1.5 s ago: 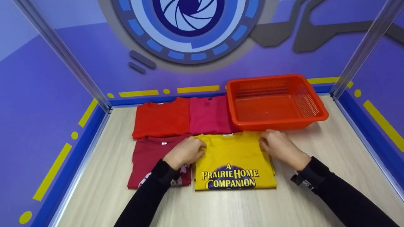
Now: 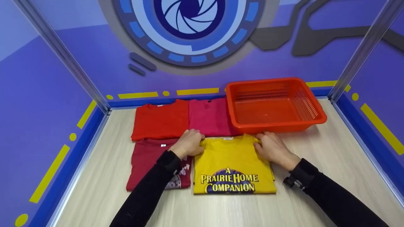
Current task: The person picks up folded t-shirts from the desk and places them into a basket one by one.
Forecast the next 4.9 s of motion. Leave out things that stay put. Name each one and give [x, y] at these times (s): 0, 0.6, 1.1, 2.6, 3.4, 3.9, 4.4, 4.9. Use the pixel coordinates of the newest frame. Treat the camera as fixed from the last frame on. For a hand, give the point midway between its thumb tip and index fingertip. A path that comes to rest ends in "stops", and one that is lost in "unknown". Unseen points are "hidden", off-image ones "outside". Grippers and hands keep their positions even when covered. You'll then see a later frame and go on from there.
yellow printed t-shirt: [233, 165] [232, 162] [234, 148] [273, 115] [272, 114] [270, 112] stops
left hand: [205, 148] [205, 143] [205, 135] [240, 98] [239, 101] stops
right hand: [256, 143] [259, 140] [266, 130] [309, 89] [298, 98] stops

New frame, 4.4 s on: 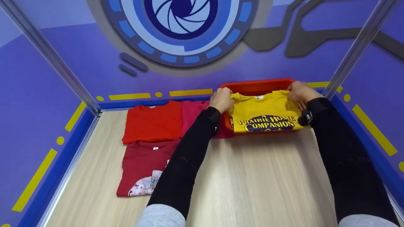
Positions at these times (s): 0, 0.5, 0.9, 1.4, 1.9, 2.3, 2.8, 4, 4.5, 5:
yellow printed t-shirt: [264, 113] [264, 112] [264, 111] [264, 106] [261, 108] stops
dark red printed t-shirt: [147, 167] [147, 167] [147, 167] [147, 167] [147, 167] [147, 167] [147, 167] [147, 167] [156, 168] [160, 170]
left hand: [234, 102] [234, 104] [233, 104] [232, 101] [233, 97] [242, 104] [254, 133] [172, 162] [142, 160] [147, 164]
right hand: [290, 98] [289, 99] [288, 97] [287, 90] [286, 93] [280, 102] [276, 123] [210, 162] [176, 159] [180, 161]

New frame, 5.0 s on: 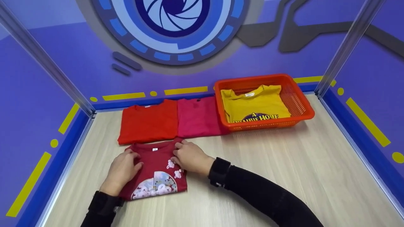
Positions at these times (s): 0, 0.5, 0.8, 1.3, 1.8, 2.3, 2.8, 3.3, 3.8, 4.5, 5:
dark red printed t-shirt: [155, 170] [169, 171] [184, 170] [207, 167] [209, 167] [210, 166] [211, 165] [211, 166] [209, 160] [213, 148] [222, 133]
left hand: [144, 163] [158, 165] [173, 162] [193, 159] [188, 150] [190, 151] [193, 149] [193, 150] [192, 143] [195, 135] [202, 126]
right hand: [177, 159] [192, 161] [206, 158] [229, 156] [238, 143] [235, 145] [234, 145] [234, 145] [234, 140] [245, 129] [257, 116]

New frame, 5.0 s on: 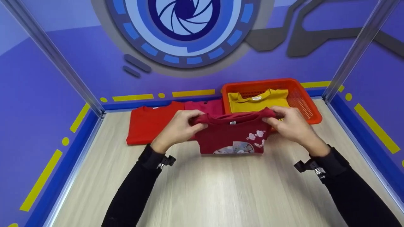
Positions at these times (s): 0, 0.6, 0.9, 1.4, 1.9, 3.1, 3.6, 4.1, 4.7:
dark red printed t-shirt: [233, 134] [252, 132] [264, 125] [267, 118] [268, 117] [262, 111] [258, 110] stops
left hand: [210, 128] [229, 126] [238, 117] [240, 103] [239, 104] [235, 104] [235, 103] [235, 96] [253, 126]
right hand: [265, 120] [285, 115] [299, 105] [293, 93] [289, 100] [283, 96] [282, 95] [281, 94] [274, 120]

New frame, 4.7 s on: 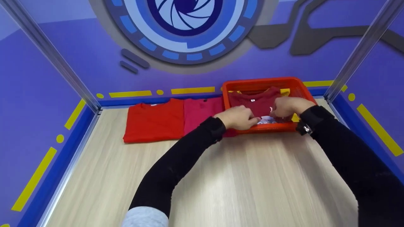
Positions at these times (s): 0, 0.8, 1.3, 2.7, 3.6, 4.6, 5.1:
pink t-shirt: [201, 113] [201, 113] [204, 116] [209, 129] [214, 149] [217, 170] [216, 170]
left hand: [254, 126] [223, 130] [204, 130] [206, 156] [203, 159] [195, 162] [198, 147]
right hand: [276, 120] [228, 134] [218, 130] [220, 149] [228, 157] [236, 159] [234, 145]

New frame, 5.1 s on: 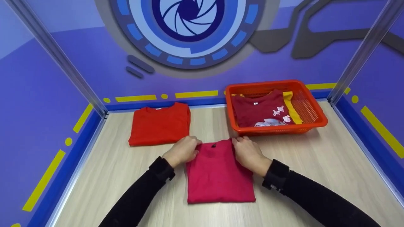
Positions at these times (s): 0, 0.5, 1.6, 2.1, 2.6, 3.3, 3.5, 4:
pink t-shirt: [220, 172] [220, 173] [223, 156] [236, 136] [260, 131] [269, 114] stops
left hand: [202, 150] [202, 152] [203, 135] [212, 128] [234, 123] [243, 94] [242, 92] [239, 99]
right hand: [238, 147] [239, 149] [247, 132] [265, 117] [293, 111] [297, 85] [292, 85] [283, 93]

